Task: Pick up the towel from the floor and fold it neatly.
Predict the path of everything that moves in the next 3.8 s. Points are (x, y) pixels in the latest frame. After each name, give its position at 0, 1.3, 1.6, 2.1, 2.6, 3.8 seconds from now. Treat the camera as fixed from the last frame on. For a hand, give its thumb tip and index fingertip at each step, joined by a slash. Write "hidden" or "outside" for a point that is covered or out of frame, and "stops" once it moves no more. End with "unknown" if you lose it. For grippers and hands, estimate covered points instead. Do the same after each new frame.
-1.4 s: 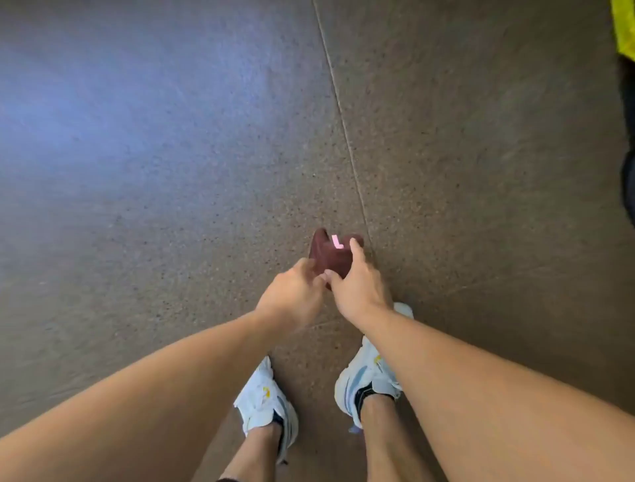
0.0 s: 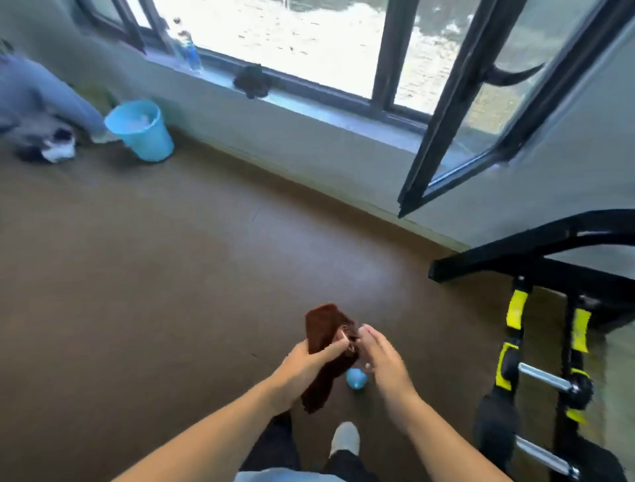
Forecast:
brown towel: (327, 343) outside outside outside outside outside
left hand: (350, 341)/(347, 347) outside unknown
right hand: (358, 335)/(358, 327) outside outside outside unknown

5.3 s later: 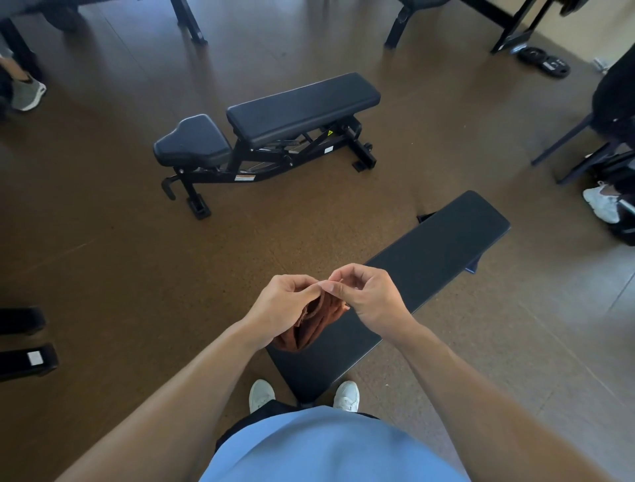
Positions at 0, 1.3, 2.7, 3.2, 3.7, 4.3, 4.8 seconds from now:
brown towel: (312, 320) (338, 316) (320, 346) (309, 345) (316, 329) (318, 305) (304, 287)
left hand: (322, 277)/(333, 289) (291, 343)/(281, 332) (307, 313)/(312, 310) (298, 315)/(307, 313) (292, 317)/(295, 302) (292, 290)/(292, 290) (286, 301)/(290, 299)
right hand: (322, 280)/(327, 285) (400, 272)/(398, 273) (316, 317)/(322, 307) (309, 322)/(318, 310) (322, 310)/(330, 297) (351, 291)/(341, 286) (330, 276)/(326, 278)

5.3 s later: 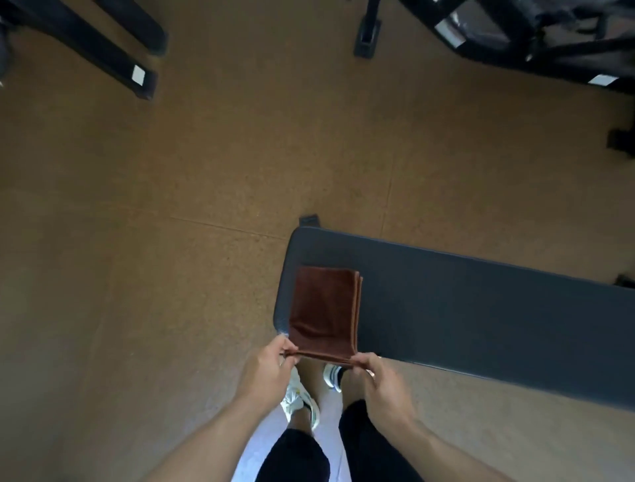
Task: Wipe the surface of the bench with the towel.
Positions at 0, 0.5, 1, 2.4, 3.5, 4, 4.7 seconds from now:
brown towel: (325, 312) (317, 293) (314, 304) (338, 313) (380, 250) (382, 328) (288, 309)
left hand: (294, 360)/(300, 354) (283, 268)/(279, 252) (266, 298)/(263, 285) (311, 268)/(293, 249) (336, 281)/(296, 249) (329, 271)/(296, 250) (263, 339)/(247, 319)
right hand: (361, 367)/(346, 365) (331, 269)/(334, 248) (296, 330)/(287, 294) (317, 317)/(322, 292) (369, 240)/(373, 220) (369, 354)/(371, 314) (277, 336)/(269, 310)

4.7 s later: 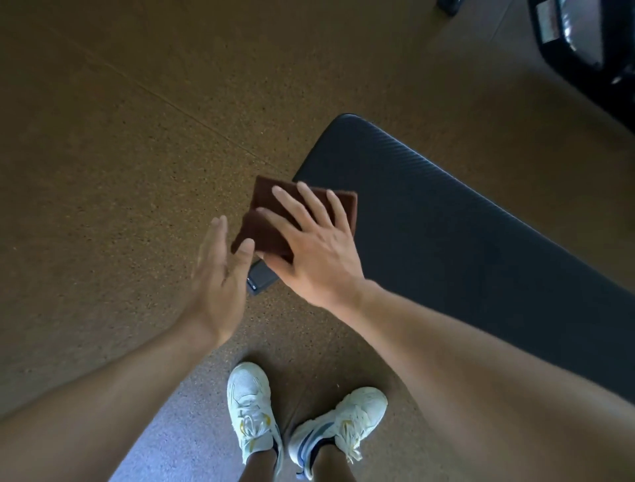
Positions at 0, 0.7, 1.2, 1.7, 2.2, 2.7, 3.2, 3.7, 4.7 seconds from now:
brown towel: (294, 221) (494, 326) (519, 239) (520, 227) (486, 338) (404, 236) (544, 392) (579, 289) (589, 424)
left hand: (247, 238)/(222, 210) (438, 350)/(426, 236) (444, 355)/(417, 239) (453, 360)/(428, 240) (445, 358)/(425, 240) (379, 408)/(344, 346) (477, 387)/(492, 323) (491, 382)/(488, 295) (544, 422)/(587, 341)
right hand: (263, 254)/(262, 213) (473, 307)/(506, 291) (488, 242)/(505, 214) (510, 216)/(513, 193) (475, 372)/(460, 329) (369, 263)/(374, 218) (516, 409)/(523, 364) (560, 276)/(578, 247) (576, 451)/(572, 400)

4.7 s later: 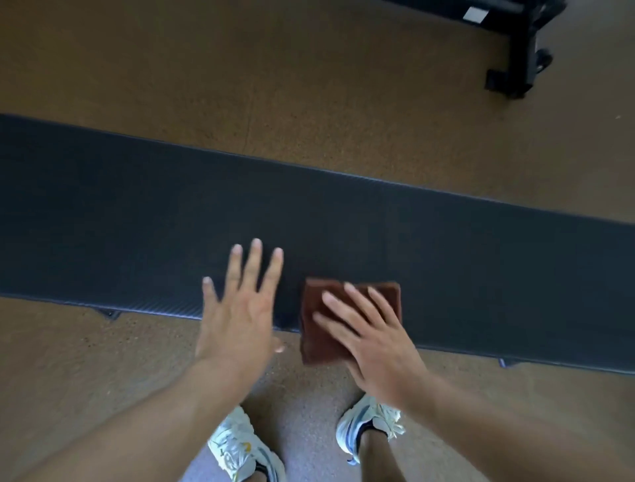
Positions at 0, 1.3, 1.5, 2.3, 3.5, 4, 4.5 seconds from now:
brown towel: (348, 318) (419, 313) (412, 241) (458, 305) (507, 322) (548, 272) (500, 225)
left hand: (289, 335)/(274, 242) (344, 316)/(315, 231) (329, 335)/(284, 270) (328, 383)/(282, 327) (454, 316)/(450, 256) (488, 315)/(476, 259) (410, 327)/(386, 277)
right hand: (346, 349)/(320, 303) (418, 354)/(394, 312) (399, 248)/(394, 210) (447, 314)/(446, 278) (505, 349)/(481, 318) (531, 289)/(528, 254) (483, 225)/(478, 198)

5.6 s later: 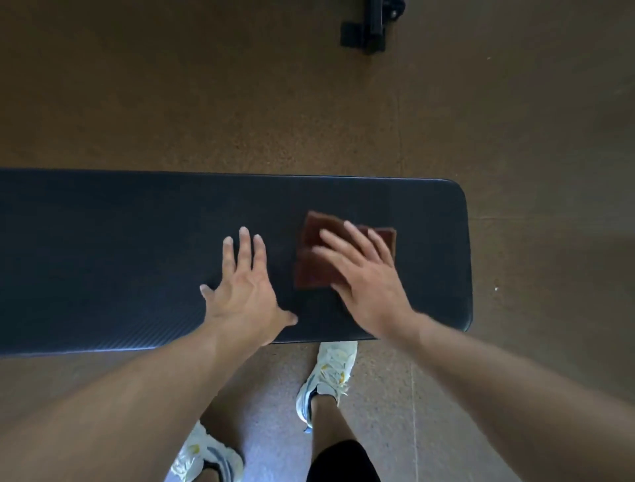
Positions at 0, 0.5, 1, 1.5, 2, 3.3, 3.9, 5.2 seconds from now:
brown towel: (342, 253) (370, 192) (411, 220) (432, 293) (459, 239) (438, 322) (440, 345) (410, 220)
left hand: (295, 311)/(252, 232) (318, 317)/(254, 232) (316, 318)/(253, 229) (319, 322)/(254, 231) (319, 322)/(255, 233) (456, 317)/(444, 298) (423, 325)/(442, 324) (412, 237)/(390, 197)
right hand: (334, 279)/(319, 245) (357, 196)/(350, 168) (401, 225)/(396, 197) (414, 303)/(428, 269) (449, 226)/(465, 220) (456, 312)/(454, 288) (456, 320)/(443, 311) (420, 222)/(425, 192)

